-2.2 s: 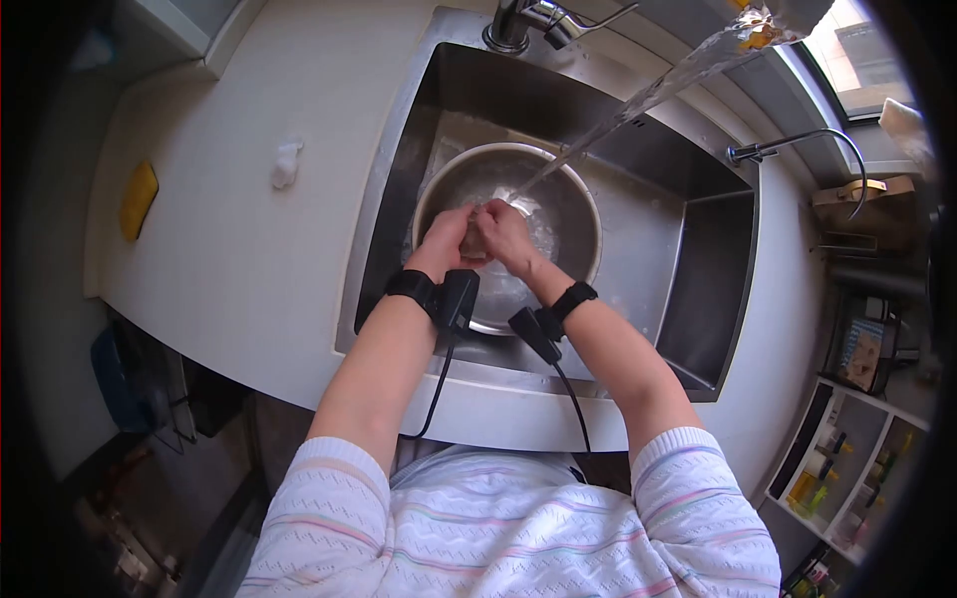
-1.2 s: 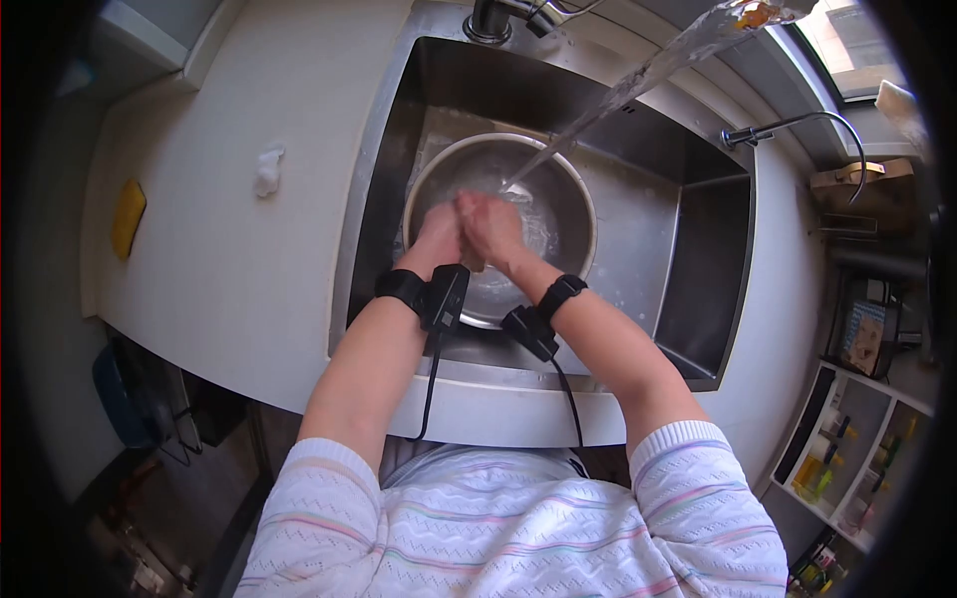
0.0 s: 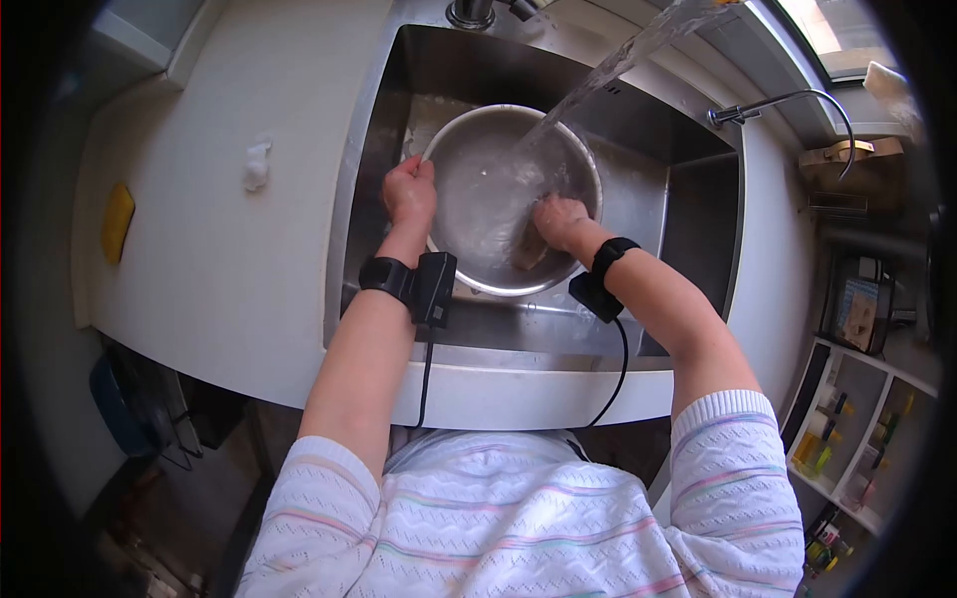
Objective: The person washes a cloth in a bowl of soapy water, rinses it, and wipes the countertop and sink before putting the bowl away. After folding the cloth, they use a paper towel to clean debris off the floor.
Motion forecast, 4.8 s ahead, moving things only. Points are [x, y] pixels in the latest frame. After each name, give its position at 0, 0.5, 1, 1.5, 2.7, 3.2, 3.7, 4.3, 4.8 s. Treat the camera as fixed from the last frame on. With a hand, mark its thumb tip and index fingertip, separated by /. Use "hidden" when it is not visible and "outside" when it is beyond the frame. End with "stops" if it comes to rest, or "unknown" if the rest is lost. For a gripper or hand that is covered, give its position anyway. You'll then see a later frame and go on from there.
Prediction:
brown patterned cloth: [531, 242] [548, 248] [509, 230] [476, 217] [505, 198] [483, 210] [485, 218] [501, 203] [501, 205]
left hand: [428, 162]/[418, 158] [426, 161]/[414, 149] [457, 157]/[449, 138] [483, 189]/[489, 195] [474, 200]/[467, 192] [470, 180]/[474, 192] [473, 182]/[477, 193] [460, 189]/[454, 176] [482, 181]/[473, 175]
right hand: [544, 222]/[543, 220] [593, 226]/[586, 228] [519, 230]/[521, 219] [481, 211]/[486, 202] [571, 27]/outside [497, 207]/[486, 197] [491, 183]/[500, 193] [519, 199]/[527, 196] [525, 199]/[517, 189]

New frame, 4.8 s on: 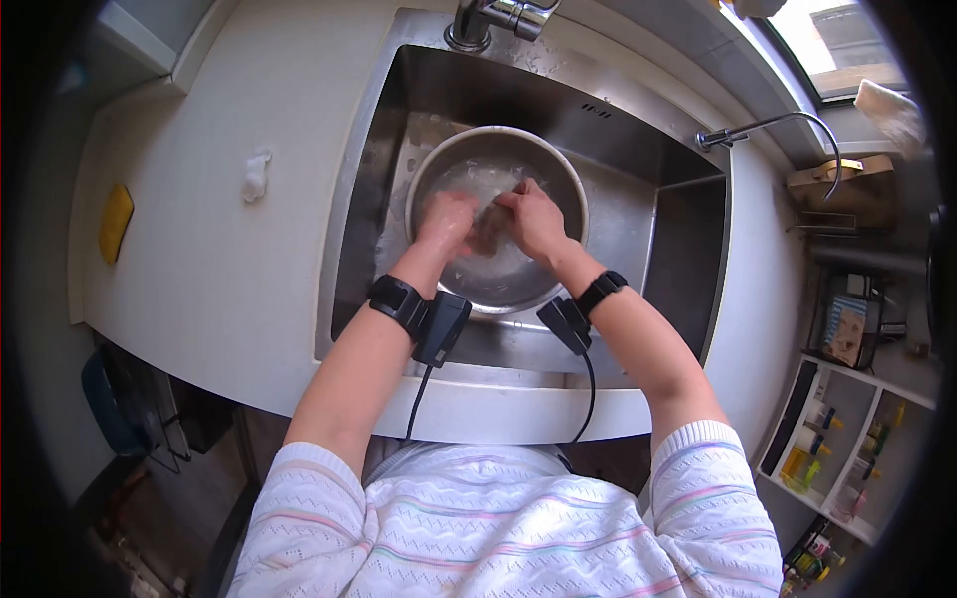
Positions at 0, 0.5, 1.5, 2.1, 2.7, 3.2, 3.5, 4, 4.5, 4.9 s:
brown patterned cloth: [490, 224] [523, 242] [516, 298] hidden hidden [400, 326] [366, 346] [341, 348] [347, 345] [347, 342]
stainless steel bowl: [496, 218] [496, 218] [496, 218] [496, 218] [496, 218] [493, 215] [482, 191] [500, 198] [517, 221] [582, 254]
left hand: [473, 200]/[465, 194] [534, 217]/[532, 227] [514, 301]/[513, 288] [507, 253]/[507, 247] [509, 287]/[506, 279] [404, 331]/[394, 320] [372, 350]/[364, 334] [349, 351]/[340, 338] [358, 349]/[347, 333] [356, 343]/[348, 328]
right hand: [515, 219]/[507, 209] [539, 231]/[530, 223] [516, 265]/[517, 254] [532, 253]/[529, 225] [513, 284]/[519, 275] [559, 246]/[559, 251] [562, 215]/[557, 221] [580, 214]/[576, 218] [600, 211]/[596, 197] [633, 259]/[597, 212]

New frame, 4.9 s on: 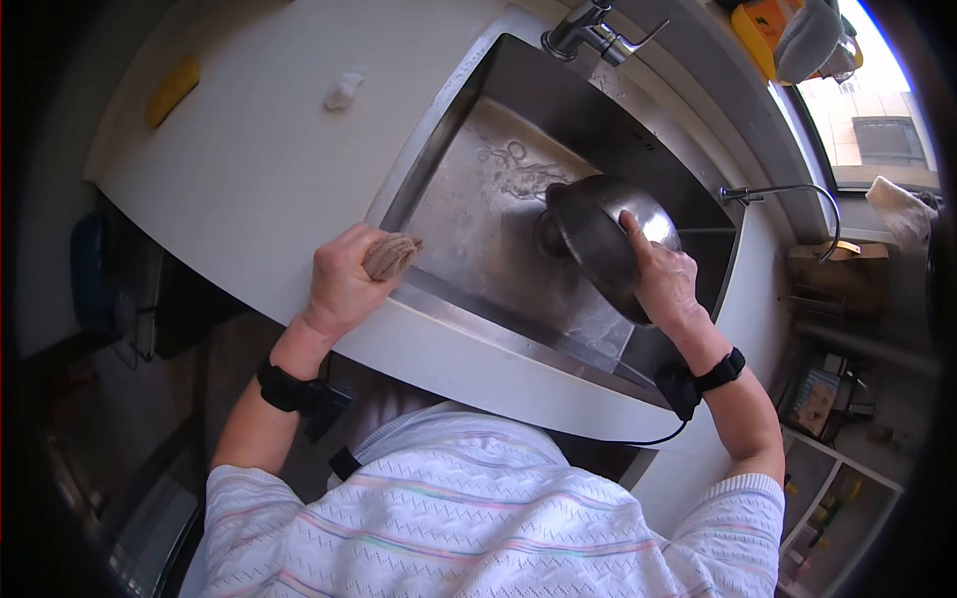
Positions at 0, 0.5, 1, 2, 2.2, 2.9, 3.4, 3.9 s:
brown patterned cloth: [390, 256] [396, 250] [399, 256] [463, 248] [471, 255] [449, 275] [413, 299] [422, 311]
stainless steel bowl: [613, 245] [595, 225] [528, 207] [662, 268] [670, 256] [678, 262] [680, 288] [712, 319]
left hand: [398, 260]/[397, 242] [401, 256]/[397, 240] [401, 263]/[402, 243] [461, 223]/[462, 217] [464, 234]/[463, 214] [434, 248]/[443, 236] [406, 267]/[420, 256] [424, 274]/[437, 262]
right hand: [653, 262]/[634, 212] [659, 247]/[659, 223] [584, 243]/[582, 249] [739, 292]/[747, 270] [743, 292]/[751, 272] [739, 325]/[748, 315] [742, 360]/[761, 344] [717, 413]/[714, 404]

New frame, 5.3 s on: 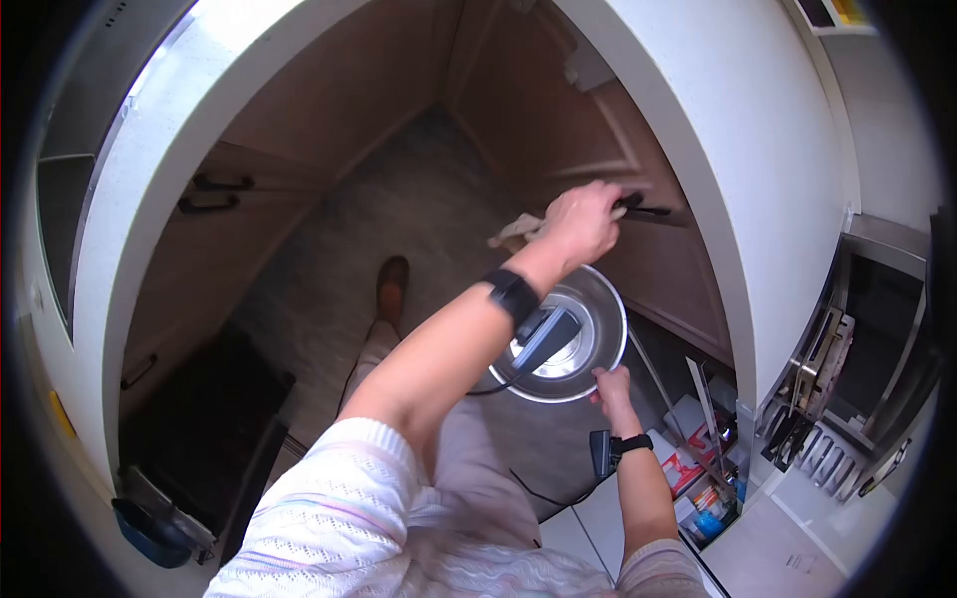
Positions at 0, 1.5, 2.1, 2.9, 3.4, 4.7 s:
brown patterned cloth: [519, 230] hidden [446, 257] [140, 334] [37, 247] outside
stainless steel bowl: [556, 333] [510, 93] hidden hidden hidden hidden
wooden cabinet door with black handle: [561, 127] [340, 132] [484, 98] hidden hidden hidden
left hand: [604, 223]/[610, 201] [315, 226]/[302, 206] [527, 240]/[537, 202] [97, 348]/[110, 304] unknown
right hand: [595, 370]/[593, 372] [522, 138]/[511, 142] [547, 341]/[544, 320] [146, 163]/[152, 194] unknown

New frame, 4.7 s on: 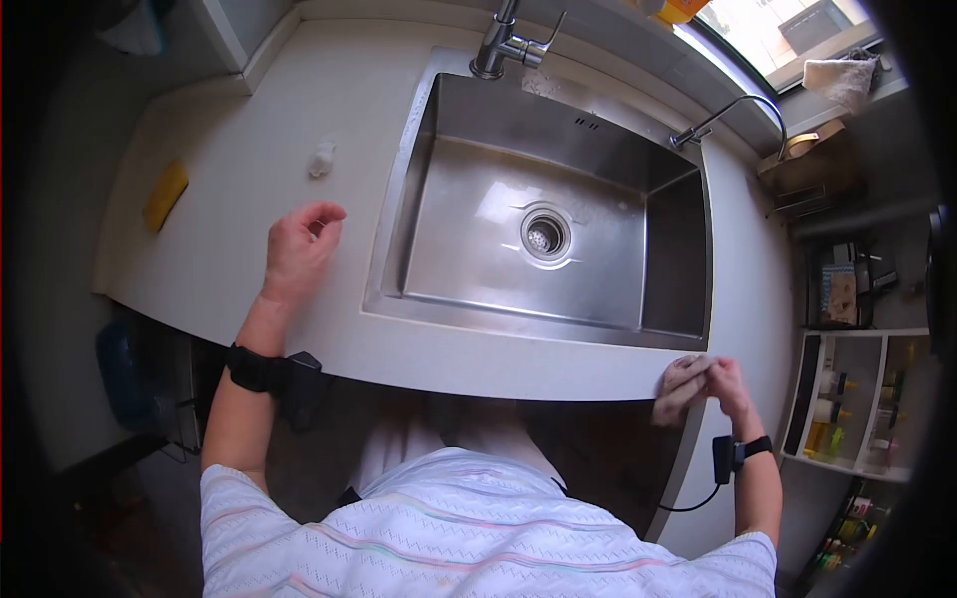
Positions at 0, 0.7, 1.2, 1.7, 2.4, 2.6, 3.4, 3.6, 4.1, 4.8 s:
brown patterned cloth: [682, 387] [594, 82] [500, 71] [376, 69] [327, 69] [246, 274] [193, 154] [193, 269] [387, 58] [393, 113]
crumpled white paper towel: [321, 160] [321, 160] [321, 160] [262, 188] [195, 229] [184, 211] [159, 267] [149, 274] [214, 245] [215, 249]
yellow sponge: [166, 194] [166, 194] [166, 194] [166, 194] [166, 194] [166, 194] [165, 241] [152, 244] [224, 214] [216, 208]
left hand: [336, 223]/[339, 215] [314, 202]/[316, 197] [299, 175]/[304, 159] [289, 176]/[299, 162] [178, 223]/[178, 211] [169, 209]/[167, 196] [141, 263]/[138, 257] [128, 273]/[125, 265] [191, 234]/[190, 226] [219, 233]/[218, 223]
right hand: [710, 362]/[702, 360] [570, 97]/[578, 80] [483, 90]/[482, 76] [378, 106]/[374, 84] [318, 116]/[317, 94] [286, 308]/[264, 284] [201, 192]/[198, 168] [232, 313]/[207, 295] [399, 86]/[408, 68] [445, 111]/[444, 109]

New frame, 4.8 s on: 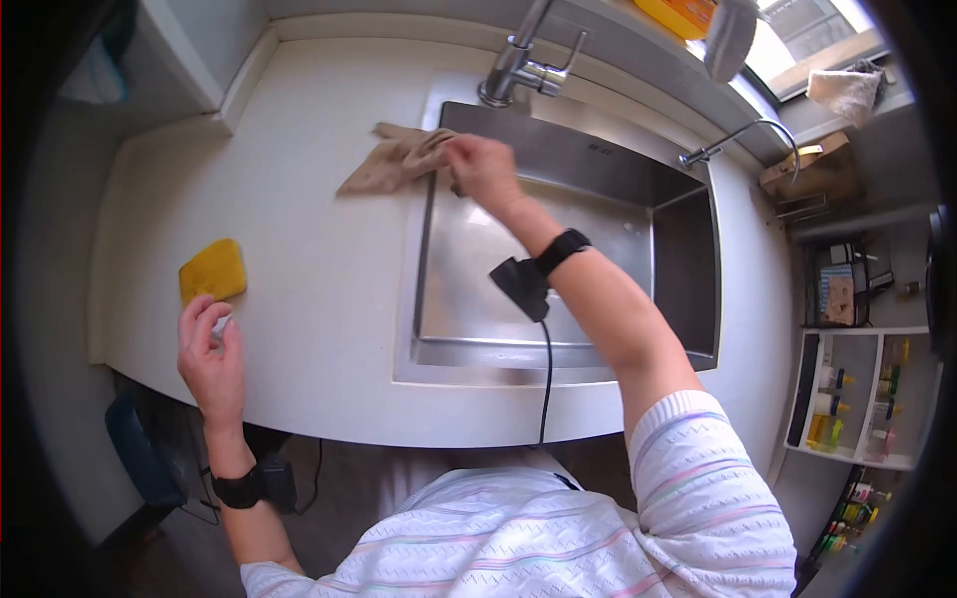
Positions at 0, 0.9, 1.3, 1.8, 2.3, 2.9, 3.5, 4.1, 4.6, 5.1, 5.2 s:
brown patterned cloth: [401, 158] [629, 132] [732, 177] [734, 311] [621, 405] [714, 420] [690, 360] [601, 437] [706, 432] [762, 429] [762, 422]
left hand: [228, 323]/[224, 312] [331, 248]/[329, 240] [430, 226]/[428, 220] [578, 243]/[578, 237] [513, 396]/[517, 390] [442, 473]/[444, 467] [538, 476]/[541, 472] [569, 421]/[575, 402] [712, 401]/[714, 388] [753, 415]/[758, 403] [760, 399]/[765, 389]
right hand: [459, 156]/[457, 151] [626, 152]/[629, 129] [724, 185]/[722, 174] [725, 336]/[731, 316] [599, 441]/[607, 419] [732, 420]/[731, 412] [678, 370]/[673, 361] [649, 429]/[641, 423] [725, 448]/[716, 440] [780, 444]/[776, 437] [783, 437]/[779, 431]

